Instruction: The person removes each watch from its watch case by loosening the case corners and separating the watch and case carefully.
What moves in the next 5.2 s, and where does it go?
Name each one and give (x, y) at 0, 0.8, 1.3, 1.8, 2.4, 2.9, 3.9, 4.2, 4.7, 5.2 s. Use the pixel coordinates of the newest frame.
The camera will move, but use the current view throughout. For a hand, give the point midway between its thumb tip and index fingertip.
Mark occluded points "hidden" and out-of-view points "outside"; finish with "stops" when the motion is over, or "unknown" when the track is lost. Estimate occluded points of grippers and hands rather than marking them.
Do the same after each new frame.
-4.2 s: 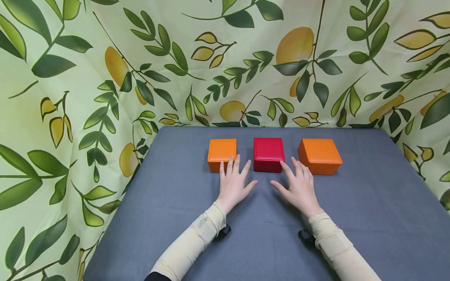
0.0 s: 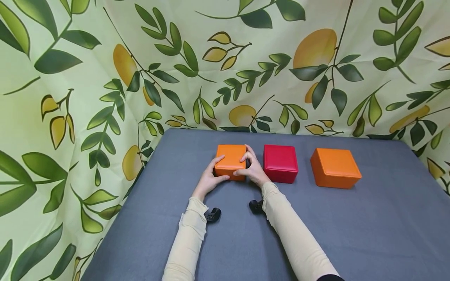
left hand: (229, 167) (224, 164) (222, 164) (223, 166) (223, 165) (224, 164) stops
right hand: (240, 168) (240, 165) (245, 152) (245, 151) (246, 148) (243, 155) (245, 160) stops

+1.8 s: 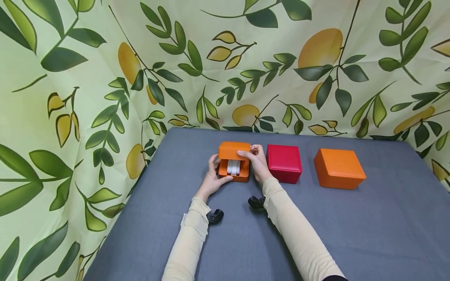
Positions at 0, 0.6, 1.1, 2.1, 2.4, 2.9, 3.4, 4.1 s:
small orange watch box: (234, 160) (234, 160) (234, 158) (234, 158) (234, 157) (234, 158) (234, 157) (235, 150)
left hand: (227, 166) (227, 165) (227, 164) (225, 160) (225, 159) (225, 159) (225, 161) (229, 157)
right hand: (248, 151) (249, 148) (247, 155) (248, 160) stops

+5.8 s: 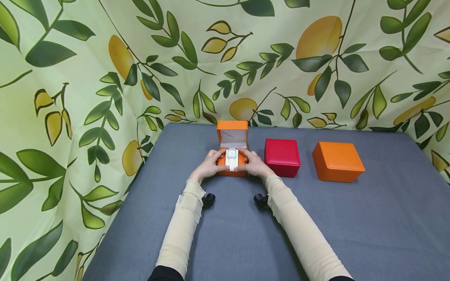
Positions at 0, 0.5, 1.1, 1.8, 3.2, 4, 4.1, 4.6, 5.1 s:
white wristwatch: (232, 156) (232, 157) (232, 157) (231, 158) (244, 156) (258, 158) stops
white watch cushion: (230, 158) (230, 159) (229, 158) (229, 157) (241, 159) (251, 161) stops
left hand: (230, 159) (231, 158) (230, 157) (229, 156) (242, 157) (251, 160) stops
right hand: (238, 159) (238, 158) (239, 158) (237, 157) (249, 154) (257, 157) stops

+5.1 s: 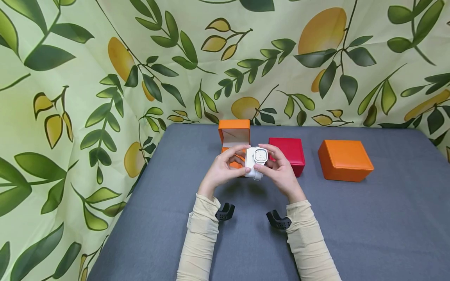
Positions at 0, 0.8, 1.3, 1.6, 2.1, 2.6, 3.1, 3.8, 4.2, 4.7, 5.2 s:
white wristwatch: (260, 158) (260, 158) (259, 160) (259, 159) (259, 159) (264, 157) (261, 159) (259, 163) (257, 166) (256, 173) (256, 176)
white watch cushion: (252, 161) (252, 161) (250, 163) (249, 162) (249, 161) (245, 158) (247, 159) (240, 150) (236, 148) (239, 154) (237, 157)
left hand: (252, 160) (251, 159) (250, 161) (249, 160) (249, 160) (243, 159) (245, 159) (239, 149) (234, 147) (237, 152) (234, 151)
right hand: (260, 156) (260, 156) (259, 158) (259, 157) (259, 158) (266, 152) (264, 152) (261, 156) (258, 160) (258, 168) (258, 171)

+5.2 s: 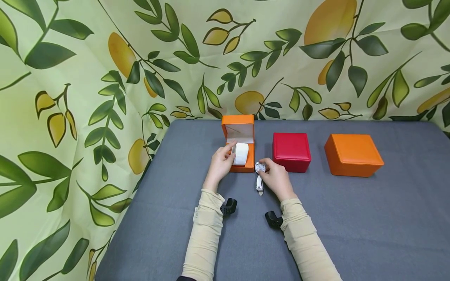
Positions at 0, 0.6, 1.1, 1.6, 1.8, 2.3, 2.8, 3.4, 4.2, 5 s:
left hand: (238, 147) (239, 151) (237, 151) (237, 155) (237, 156) (236, 155) (236, 155) (254, 146) (288, 151) (290, 158)
right hand: (262, 167) (262, 168) (262, 167) (263, 168) (264, 168) (265, 168) (265, 164) (279, 155) (294, 151) (295, 156)

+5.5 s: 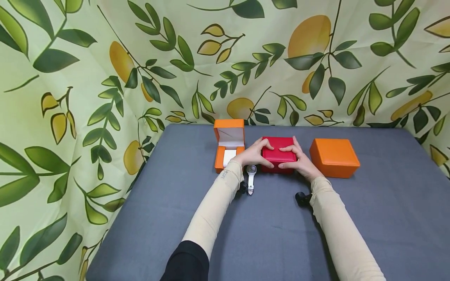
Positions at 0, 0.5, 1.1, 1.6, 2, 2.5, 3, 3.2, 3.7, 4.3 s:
left hand: (276, 158) (274, 159) (274, 159) (275, 157) (274, 153) (271, 151) (269, 150) (269, 152) stops
right hand: (284, 157) (285, 157) (284, 157) (285, 155) (285, 154) (288, 142) (296, 135) (297, 135) (287, 131) (290, 129)

